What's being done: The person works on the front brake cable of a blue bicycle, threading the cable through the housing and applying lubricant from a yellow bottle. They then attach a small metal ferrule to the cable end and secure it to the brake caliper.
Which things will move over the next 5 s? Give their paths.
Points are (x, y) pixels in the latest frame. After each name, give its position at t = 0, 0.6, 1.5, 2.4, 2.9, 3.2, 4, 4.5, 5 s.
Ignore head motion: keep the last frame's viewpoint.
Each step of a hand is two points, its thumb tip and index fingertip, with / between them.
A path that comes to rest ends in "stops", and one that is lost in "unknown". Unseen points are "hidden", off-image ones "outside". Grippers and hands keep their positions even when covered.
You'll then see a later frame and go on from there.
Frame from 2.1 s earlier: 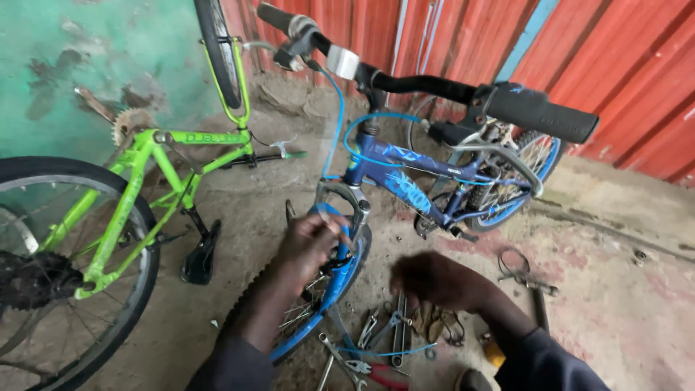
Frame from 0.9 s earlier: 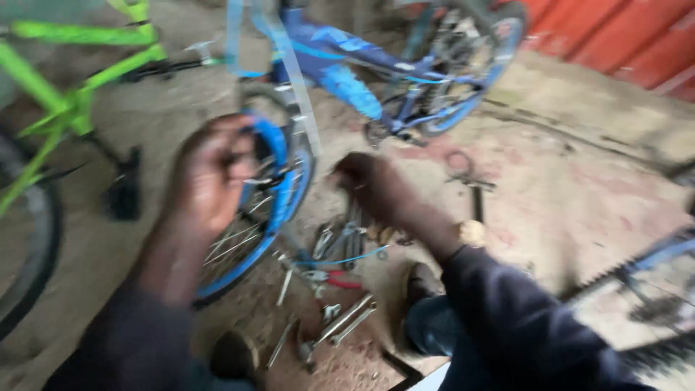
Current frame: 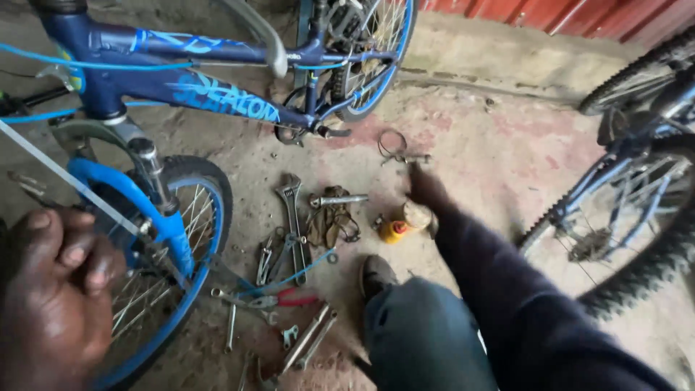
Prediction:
yellow oil bottle with red cap: (395, 230) (374, 225) (177, 268) (175, 251) (176, 248) (181, 236) (170, 184) (160, 162) outside
thin steel brake cable: (71, 179) (40, 169) outside outside outside outside (2, 103) outside outside
left hand: (49, 220)/(85, 230) (58, 225)/(90, 238) (62, 287)/(108, 231) (99, 247)/(85, 194) (66, 282)/(77, 234) (95, 254)/(85, 223) outside outside outside
right hand: (404, 191)/(408, 185) (375, 221)/(376, 210) (177, 295)/(172, 238) (166, 309)/(171, 245) (178, 301)/(167, 234) (175, 293)/(166, 217) (171, 222)/(196, 173) (180, 157)/(183, 133) outside

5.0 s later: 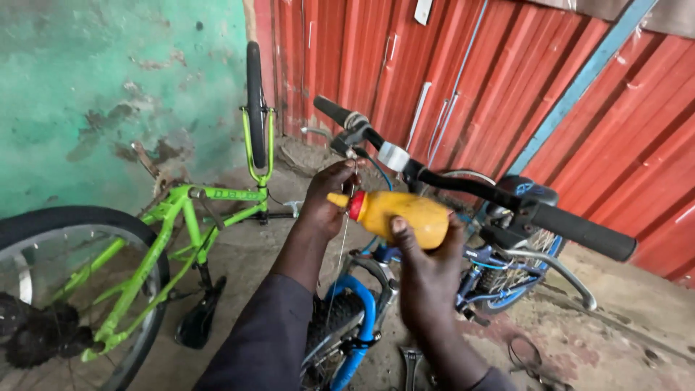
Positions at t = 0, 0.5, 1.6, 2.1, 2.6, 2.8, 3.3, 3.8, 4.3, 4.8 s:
yellow oil bottle with red cap: (397, 217) (414, 117) (390, 113) (392, 114) (415, 159) (426, 191) (509, 357) outside (521, 342) (506, 314)
thin steel brake cable: (343, 244) (379, 239) (379, 237) (379, 238) (380, 272) (370, 264) (382, 299) (384, 304) (397, 274) (387, 254)
left hand: (355, 166)/(365, 162) (355, 162)/(367, 160) (351, 159)/(366, 162) (356, 161)/(368, 167) (371, 200)/(376, 203) (371, 216)/(372, 216) (393, 304)/(386, 301) (394, 360)/(389, 345) (394, 307)/(395, 294) (391, 263)/(396, 266)
right hand: (403, 223)/(427, 211) (394, 123)/(451, 91) (378, 113)/(422, 84) (377, 119)/(421, 89) (388, 158)/(437, 119) (390, 185)/(445, 142) (431, 301)/(496, 256) (446, 360)/(498, 316) (450, 308)/(515, 270) (450, 300)/(521, 265)

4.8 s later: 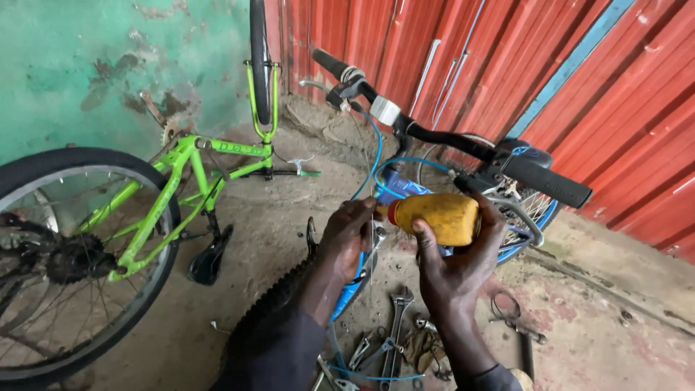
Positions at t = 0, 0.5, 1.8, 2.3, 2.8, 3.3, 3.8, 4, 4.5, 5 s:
yellow oil bottle with red cap: (434, 217) (431, 297) (440, 359) outside (492, 386) stops
thin steel brake cable: (371, 195) (372, 239) (376, 241) (367, 224) (371, 235) (399, 231) (381, 247) (382, 239) (374, 229) (376, 251)
left hand: (374, 204)/(378, 206) (374, 286)/(376, 279) (394, 322)/(388, 325) (388, 335)/(389, 341) (382, 345)/(390, 354) (379, 356)/(374, 361) (400, 303)/(402, 291) (394, 303)/(392, 289) (386, 297)/(384, 290) (356, 272)/(384, 280)
right hand: (414, 228)/(478, 200) (419, 300)/(467, 270) (440, 358)/(436, 347) outside (432, 331)/(422, 334) (402, 284)/(398, 294) (386, 314)/(383, 319) (393, 309)/(404, 326) (383, 322)/(391, 333) (379, 335)/(386, 342)

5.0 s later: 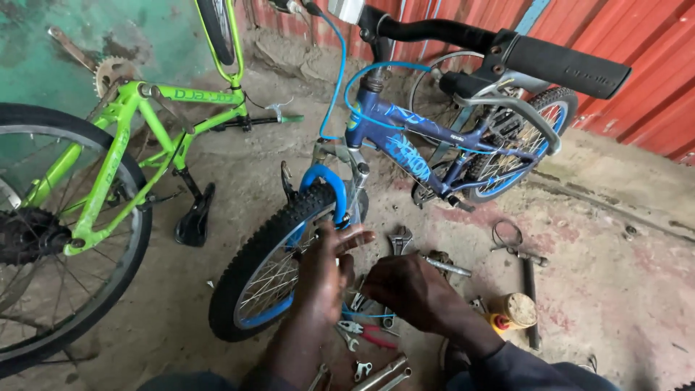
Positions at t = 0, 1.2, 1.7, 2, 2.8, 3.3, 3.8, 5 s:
thin steel brake cable: (353, 195) (332, 188) (388, 200) (369, 189) (395, 188) (379, 194) (351, 172) (326, 156)
short blue cable housing: (369, 316) (369, 316) (369, 316) (369, 316) (404, 329) (398, 335) (454, 298) (340, 199)
left hand: (329, 222)/(366, 226) (343, 227)/(359, 225) (357, 310)/(354, 318) (392, 333)/(374, 310) (374, 337)/(378, 328) (399, 346)/(386, 343) (403, 291)/(402, 295) (332, 202)/(343, 190)
right hand: (363, 288)/(372, 294) (396, 265)/(394, 256) (499, 174)/(493, 163) (508, 173)/(500, 161) (515, 173)/(510, 156) (493, 174)/(485, 162) (449, 197)/(445, 189) (417, 183)/(406, 157)

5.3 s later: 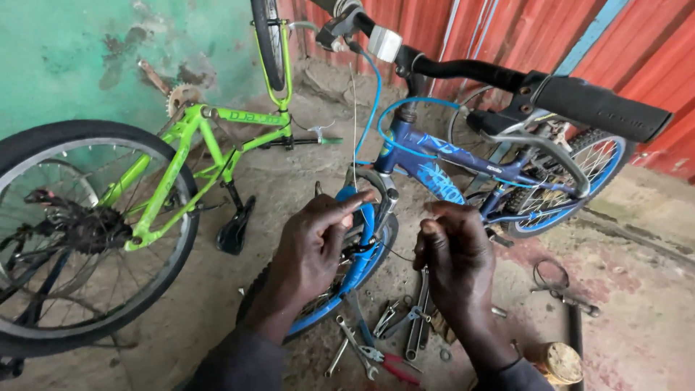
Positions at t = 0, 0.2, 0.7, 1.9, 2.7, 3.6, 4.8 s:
thin steel brake cable: (356, 195) (361, 198) (361, 164) (341, 148) (355, 160) stops
short blue cable housing: hidden hidden hidden (257, 173) (276, 184) (237, 183) (227, 198)
left hand: (346, 215)/(364, 188) (350, 219)/(368, 204) (357, 184)/(373, 185) (344, 194)/(347, 190) (350, 204)/(357, 198) (351, 211)/(353, 209) (337, 205)/(342, 211)
right hand: (426, 225)/(425, 214) (408, 229)/(400, 213) (423, 195)/(423, 194) (382, 201)/(384, 203) (389, 209)/(390, 209) (392, 220)/(389, 225) (374, 217)/(374, 220)

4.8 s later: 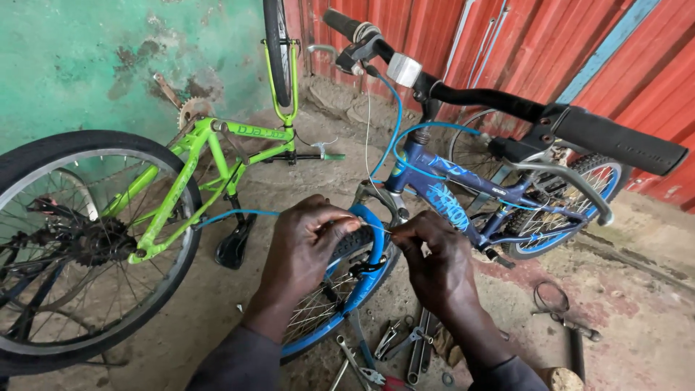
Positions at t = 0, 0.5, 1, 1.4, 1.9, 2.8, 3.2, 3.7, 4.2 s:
thin steel brake cable: (372, 182) (376, 182) (386, 182) (344, 191) (319, 157) (332, 143) (337, 116) (334, 114) (315, 130)
short blue cable housing: (252, 212) (233, 207) (228, 210) (208, 201) (195, 202) (250, 224) (218, 230) (214, 219) (225, 214)
left hand: (357, 221)/(361, 227) (350, 223)/(349, 228) (347, 220)/(348, 225) (320, 191)/(323, 194) (298, 162)/(301, 162) (318, 161)/(322, 159) (277, 154)/(281, 179) (274, 151)/(278, 176) (285, 148)/(296, 143)
right hand: (390, 234)/(390, 238) (384, 233)/(385, 235) (384, 228)/(384, 228) (361, 196)/(363, 190) (329, 158)/(326, 153) (336, 139)/(331, 141) (347, 111)/(344, 105) (335, 91)/(333, 104) (330, 117)/(330, 121)

